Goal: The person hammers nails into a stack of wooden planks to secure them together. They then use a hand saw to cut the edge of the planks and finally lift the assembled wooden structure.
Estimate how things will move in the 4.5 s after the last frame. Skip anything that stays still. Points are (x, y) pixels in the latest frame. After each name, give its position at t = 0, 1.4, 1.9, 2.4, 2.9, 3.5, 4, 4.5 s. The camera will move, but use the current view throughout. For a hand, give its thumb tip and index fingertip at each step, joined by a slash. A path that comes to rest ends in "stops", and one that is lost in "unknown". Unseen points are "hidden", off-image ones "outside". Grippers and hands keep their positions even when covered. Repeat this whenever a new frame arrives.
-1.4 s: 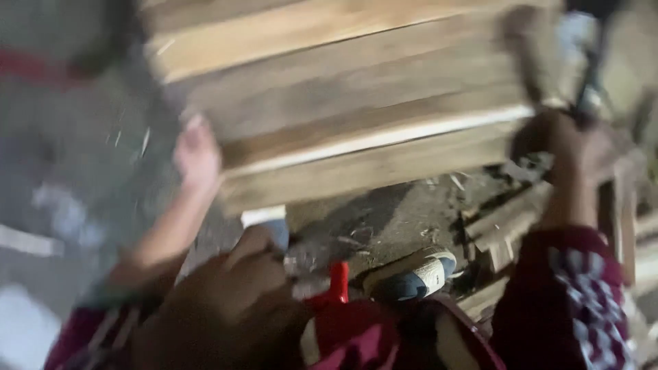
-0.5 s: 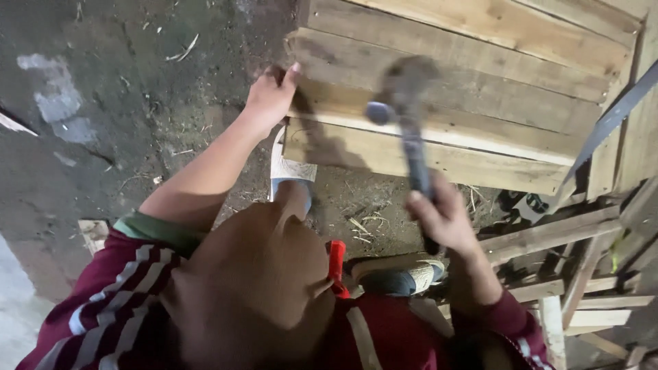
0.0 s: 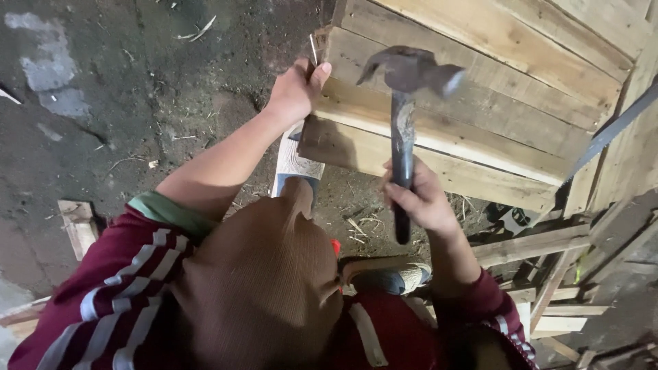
wooden plank panel: (468, 82) (468, 82) (467, 80) (464, 78) (451, 81) (483, 70) (485, 74) (479, 66)
claw hammer: (403, 128) (394, 104) (396, 103) (403, 105) (398, 229) (369, 201) (380, 216) (380, 216)
left hand: (328, 63)/(318, 82) (328, 64)/(320, 78) (326, 64)/(316, 84) (328, 65)/(317, 80) (323, 69)/(317, 61) (330, 76)/(314, 69) (321, 73)/(312, 71) (331, 90)/(325, 69)
right hand: (390, 186)/(386, 172) (373, 147)/(373, 149) (375, 143)/(376, 156) (375, 147)/(375, 153) (400, 250)/(404, 244) (385, 208)/(386, 203) (361, 96)/(368, 76) (342, 83)/(361, 55)

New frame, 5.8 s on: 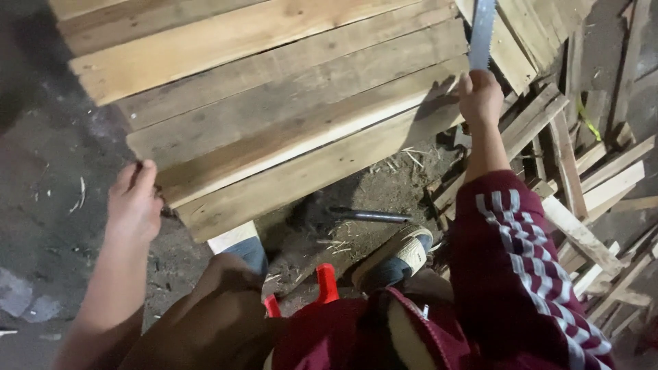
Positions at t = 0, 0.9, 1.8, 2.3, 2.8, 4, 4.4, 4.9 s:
wooden plank panel: (283, 77) (232, 103) (187, 129) (185, 134) (218, 123) (229, 119) (219, 136) (237, 135)
hand saw: (481, 41) (477, 74) (477, 74) (477, 74) (477, 74) (493, 84) (569, 98) (471, 185)
left hand: (148, 163)/(154, 173) (31, 205)/(50, 199) (16, 238)/(25, 241) (25, 235)/(16, 253) (150, 109)/(105, 51) (324, 106)/(292, 69) (327, 106)/(295, 69) (331, 107)/(294, 69)
right hand: (464, 74)/(467, 74) (424, 102)/(423, 109) (375, 93)/(380, 111) (374, 99)/(378, 101) (435, 116)/(432, 112) (483, 128)/(485, 125) (554, 156)/(567, 135) (518, 268)/(515, 240)

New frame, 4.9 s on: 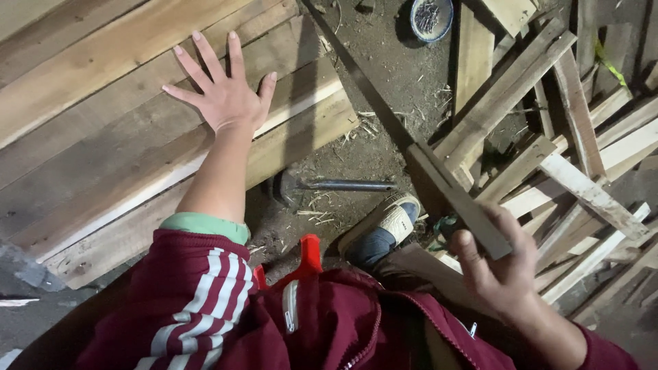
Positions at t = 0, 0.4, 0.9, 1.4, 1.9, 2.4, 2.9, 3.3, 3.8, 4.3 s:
hand saw: (406, 144) (396, 153) (394, 138) (380, 115) (366, 110) (377, 140) (391, 156) (379, 141) (388, 145) (387, 151)
right hand: (463, 234)/(466, 204) (449, 253)/(450, 221) (447, 227)/(458, 195) (401, 179)/(403, 155) (389, 196)/(390, 178) (396, 218)/(397, 192) (422, 228)/(423, 204) (407, 216)/(408, 195) (417, 218)/(419, 198) (420, 227)/(423, 208)

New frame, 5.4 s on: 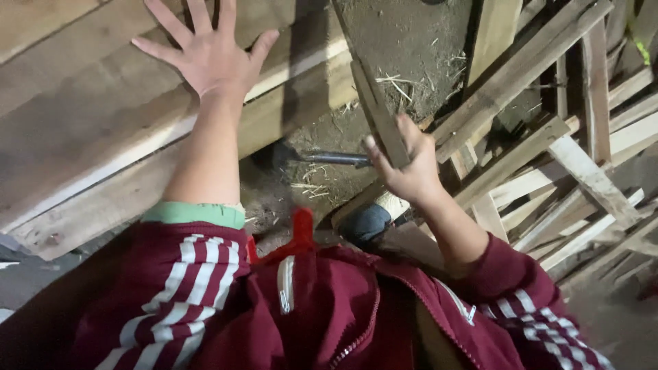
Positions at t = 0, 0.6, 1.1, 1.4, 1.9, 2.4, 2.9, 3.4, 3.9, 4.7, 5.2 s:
hand saw: (365, 82) (390, 118) (400, 134) (379, 83) (361, 86) (405, 117) (389, 107) (399, 119) (404, 129) (371, 90) (384, 121)
right hand: (371, 145)/(383, 147) (400, 190)/(404, 166) (417, 214)/(418, 201) (386, 157)/(389, 155) (375, 147)/(385, 145) (430, 210)/(424, 195) (403, 187)/(408, 166) (418, 194)/(415, 178) (428, 209)/(422, 190) (390, 165)/(390, 163) (404, 203)/(411, 205)

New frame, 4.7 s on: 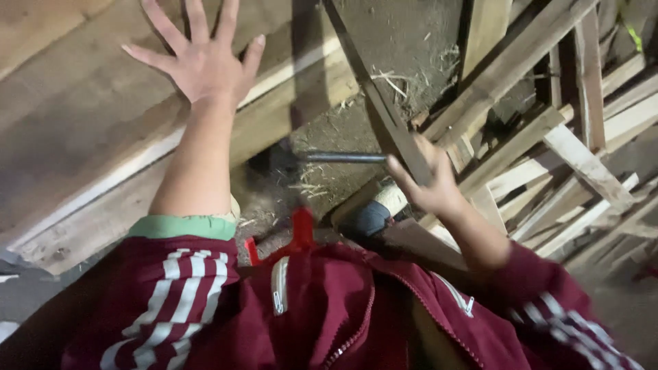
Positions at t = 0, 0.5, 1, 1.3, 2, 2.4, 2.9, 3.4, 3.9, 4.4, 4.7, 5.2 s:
hand saw: (372, 95) (385, 125) (381, 129) (379, 127) (401, 104) (348, 111) (380, 107) (419, 94) (409, 103) (402, 107) (396, 107) (393, 110)
right hand: (392, 169)/(393, 167) (407, 206)/(414, 207) (395, 205)/(403, 204) (391, 205)/(396, 202) (423, 188)/(421, 176) (371, 214)/(376, 198) (379, 202)/(384, 191) (441, 189)/(442, 169) (438, 190)/(435, 170) (439, 204)/(426, 182) stops

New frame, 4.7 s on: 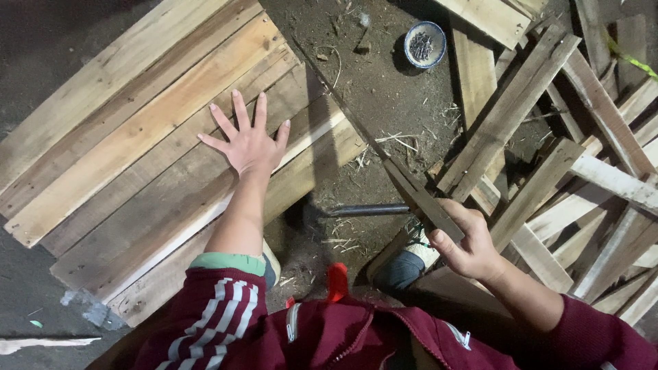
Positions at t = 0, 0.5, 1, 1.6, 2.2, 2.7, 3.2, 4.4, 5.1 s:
hand saw: (378, 152) (376, 154) (372, 151) (354, 158) (353, 162) (374, 144) (378, 161) (361, 141) (387, 173)
right hand: (431, 229)/(422, 213) (428, 228)/(420, 213) (406, 227)/(405, 210) (377, 247)/(386, 226) (373, 245)/(382, 227) (400, 215)/(402, 198) (402, 229)/(406, 220) (375, 183)/(381, 183) (409, 229)/(417, 228)

